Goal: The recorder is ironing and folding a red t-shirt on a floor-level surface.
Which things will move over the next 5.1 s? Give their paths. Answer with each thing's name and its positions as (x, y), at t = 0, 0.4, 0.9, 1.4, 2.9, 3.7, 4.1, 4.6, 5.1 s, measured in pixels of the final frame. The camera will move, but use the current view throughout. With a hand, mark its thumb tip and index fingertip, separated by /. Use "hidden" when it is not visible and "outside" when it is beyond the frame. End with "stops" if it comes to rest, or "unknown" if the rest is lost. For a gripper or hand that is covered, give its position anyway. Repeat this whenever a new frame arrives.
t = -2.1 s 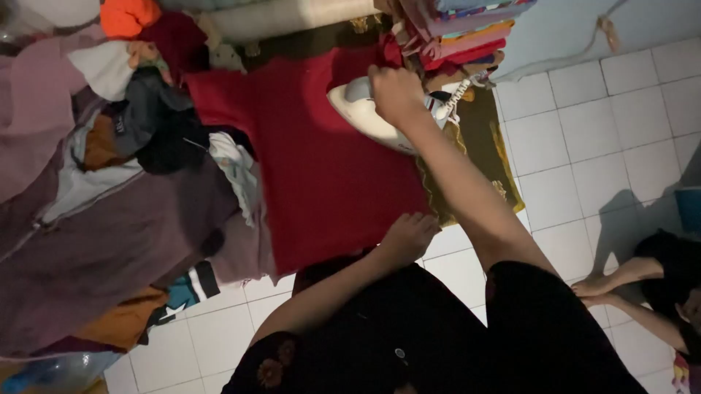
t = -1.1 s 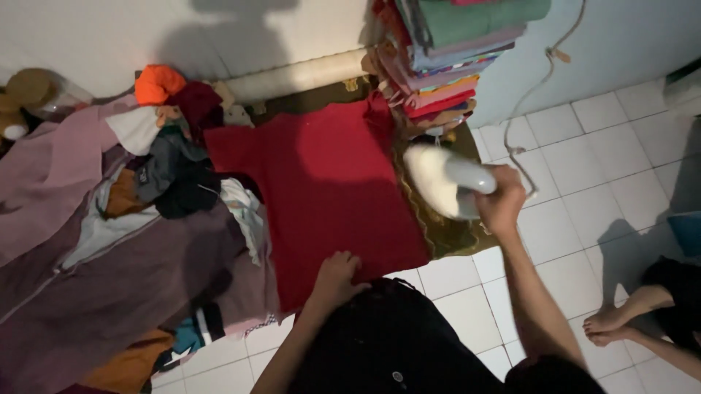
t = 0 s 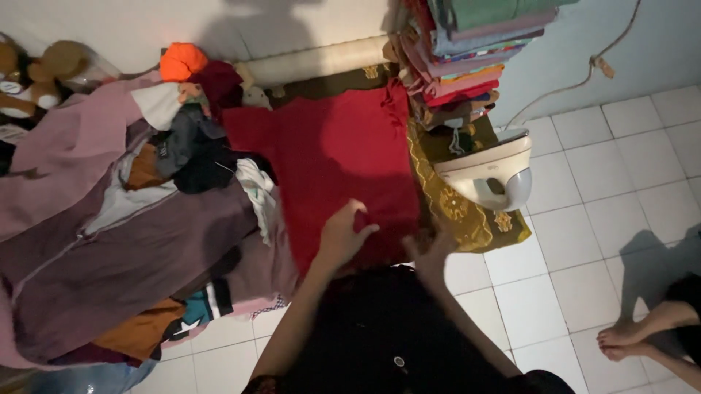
red t-shirt: (345, 175) (332, 174) (326, 197) (324, 198) (279, 183) (271, 210) (347, 269) (339, 70) (329, 153)
left hand: (375, 224)/(362, 211) (334, 230)/(337, 210) (255, 230)/(236, 194) (150, 111)/(139, 70) (365, 226)/(353, 221) (263, 237)/(268, 229) (274, 281)/(266, 254) (164, 55)/(140, 19) (297, 217)/(291, 212)
right hand: (406, 240)/(436, 219) (411, 208)/(414, 197) (458, 173)/(453, 150) (455, 84)/(456, 52) (372, 217)/(369, 204) (379, 183)/(370, 166) (449, 225)/(454, 203) (458, 115)/(459, 116) (366, 200)/(363, 187)

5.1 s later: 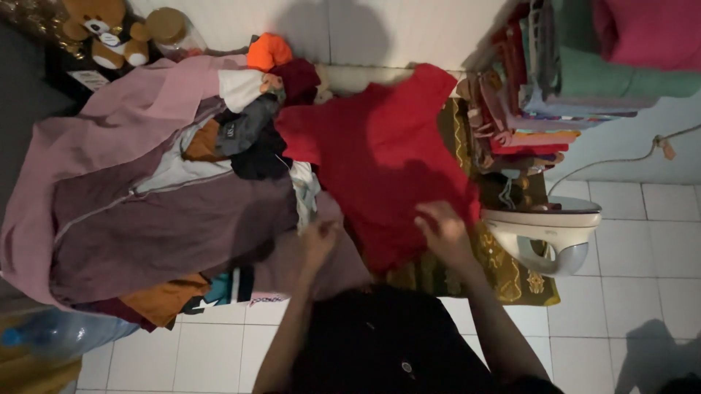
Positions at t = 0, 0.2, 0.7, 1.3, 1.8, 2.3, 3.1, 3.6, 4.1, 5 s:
red t-shirt: (389, 170) (383, 170) (376, 162) (414, 264) (430, 129) (396, 182) (401, 196) stops
white and grey clothes iron: (545, 233) (545, 233) (545, 233) (545, 233) (545, 233) (545, 233) (524, 218) (378, 215) (363, 155) (357, 123)
left hand: (333, 222)/(327, 215) (370, 238)/(363, 242) (347, 228)/(345, 224) (261, 255)/(233, 208) (277, 142)/(228, 69) (327, 237)/(330, 219) (356, 199)/(360, 186) (337, 158)/(333, 136) (331, 145)/(314, 120) (333, 118)/(329, 111)
right hand: (413, 225)/(413, 211) (427, 200)/(436, 180) (441, 194)/(453, 177) (569, 247)/(560, 196) (602, 141)/(598, 90) (463, 245)/(453, 227) (525, 244)/(541, 237) (386, 206)/(386, 174) (378, 150)/(382, 121) (364, 127)/(372, 101)

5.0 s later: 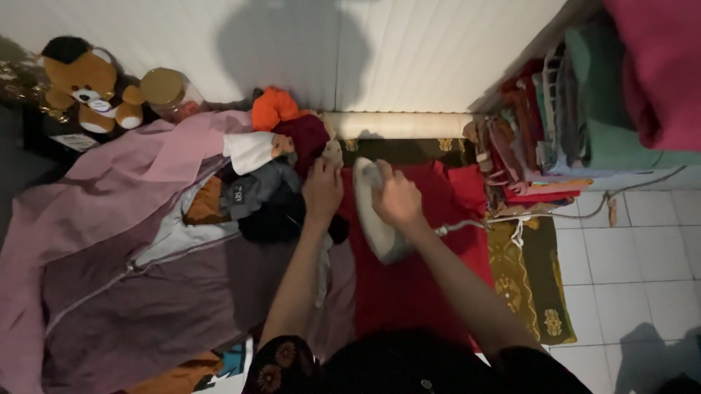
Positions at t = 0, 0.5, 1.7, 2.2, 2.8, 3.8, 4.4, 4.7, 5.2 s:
white and grey clothes iron: (380, 210) (385, 248) (381, 270) (371, 318) (414, 301) (479, 283) (464, 252) (454, 240) (503, 342)
left hand: (338, 172)/(333, 164) (342, 282)/(338, 270) (356, 346)/(344, 342) (332, 309)/(323, 305) (373, 252)/(374, 242) (416, 270)/(397, 240) (408, 273)/(394, 248) (388, 280)/(379, 261) (416, 272)/(413, 258)
right hand: (375, 187)/(381, 159) (378, 228)/(381, 197) (367, 227)/(366, 204) (361, 289)/(358, 255) (408, 273)/(413, 245) (471, 255)/(476, 229) (468, 230)/(465, 218) (459, 228)/(446, 210) (505, 335)/(499, 315)

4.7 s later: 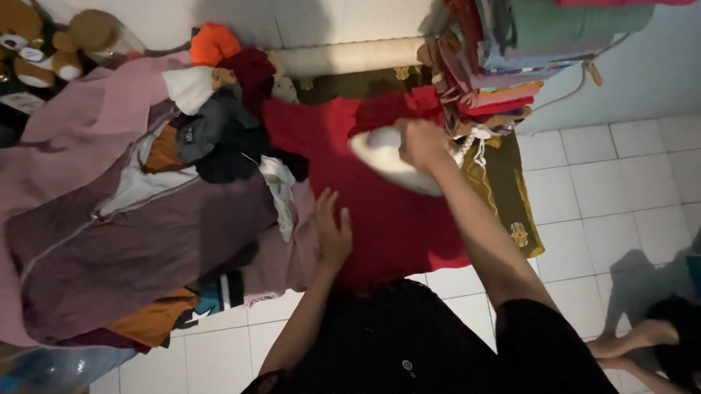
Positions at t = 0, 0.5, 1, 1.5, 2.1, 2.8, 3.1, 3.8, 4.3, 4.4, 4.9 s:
red t-shirt: (378, 195) (378, 195) (378, 195) (378, 195) (366, 199) (348, 233) (350, 221) stops
white and grey clothes iron: (400, 159) (450, 244) (516, 166) (507, 175) (507, 175) (507, 175) (507, 175) (511, 174) (410, 172) (401, 162) (401, 168)
left hand: (347, 210)/(336, 193) (371, 197)/(368, 185) (399, 229)/(389, 195) (371, 220)/(351, 194) (299, 194)/(290, 191) (359, 191)/(355, 165) (361, 183)/(355, 165) (343, 161)/(333, 150) (344, 161)/(330, 161) stops
right hand: (409, 150)/(396, 135) (460, 243)/(453, 227) (524, 185)/(541, 176) (497, 211)/(530, 206) (447, 222)/(445, 211) (371, 204)/(370, 181) (393, 179)/(402, 157) (524, 204)/(556, 191) (413, 156)/(412, 137) (406, 139)/(405, 127) (405, 146)/(406, 137)

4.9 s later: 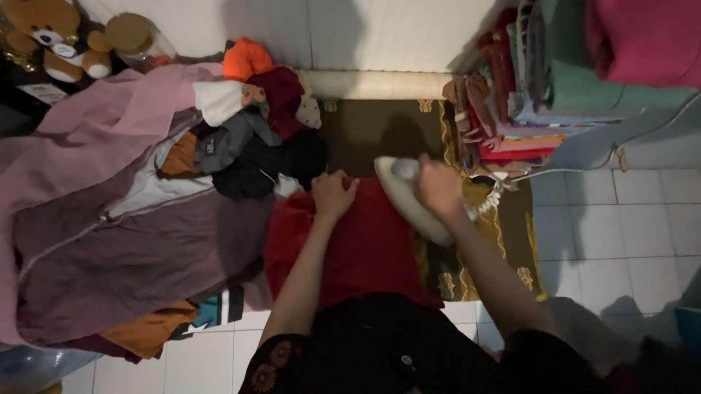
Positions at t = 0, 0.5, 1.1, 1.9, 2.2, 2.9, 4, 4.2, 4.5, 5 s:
red t-shirt: (356, 246) (356, 246) (366, 244) (365, 150) (361, 148) (361, 148) (361, 148) (361, 148) (361, 148) (360, 155)
white and grey clothes iron: (416, 199) (458, 220) (492, 227) (492, 227) (480, 223) (432, 228) (430, 212) (427, 213) (453, 232) (506, 234)
left hand: (357, 181)/(346, 183) (358, 182)/(348, 181) (343, 179)/(348, 175) (340, 225)/(346, 216) (342, 226)/(344, 217) (343, 227)/(346, 216) (342, 231)/(345, 219) (341, 231)/(343, 218) (341, 227)/(318, 203) (341, 188)/(328, 161)
right hand: (423, 177)/(425, 168) (473, 203)/(480, 185) (433, 166)/(424, 160) (420, 254)/(413, 245) (494, 213)/(520, 185) (440, 221)/(431, 195) (435, 201)/(421, 202) (434, 206)/(421, 202) (460, 226)/(452, 213) (431, 201)/(427, 155)

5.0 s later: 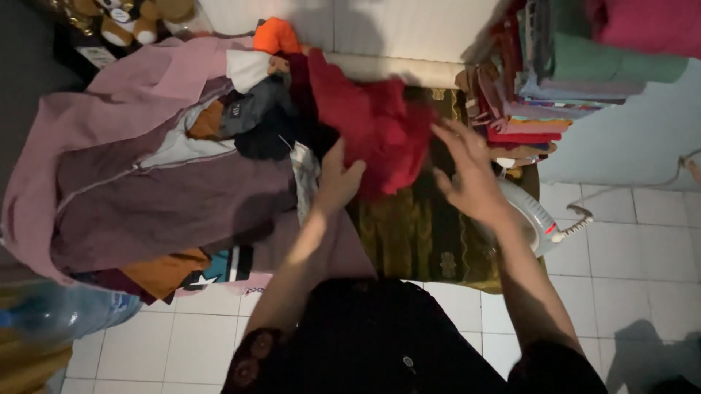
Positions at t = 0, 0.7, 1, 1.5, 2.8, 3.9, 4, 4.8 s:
red t-shirt: (375, 131) (369, 155) (418, 5) (363, 131) (353, 135) stops
white and grey clothes iron: (524, 217) (524, 217) (524, 217) (524, 217) (524, 217) (524, 217) (524, 217) (477, 215)
left hand: (354, 159)/(344, 133) (330, 117)/(320, 72) (283, 13)/outside (299, 195)/(305, 187) (408, 221)/(410, 196) (407, 233)/(411, 199) (402, 233)/(407, 198) (377, 237)/(381, 221)
right hand: (437, 175)/(437, 127) (466, 117)/(456, 97) (627, 43)/outside (425, 233)/(416, 218) (427, 204)/(439, 198) (416, 222)/(417, 203) (408, 216)/(416, 194) (479, 217)/(478, 182)

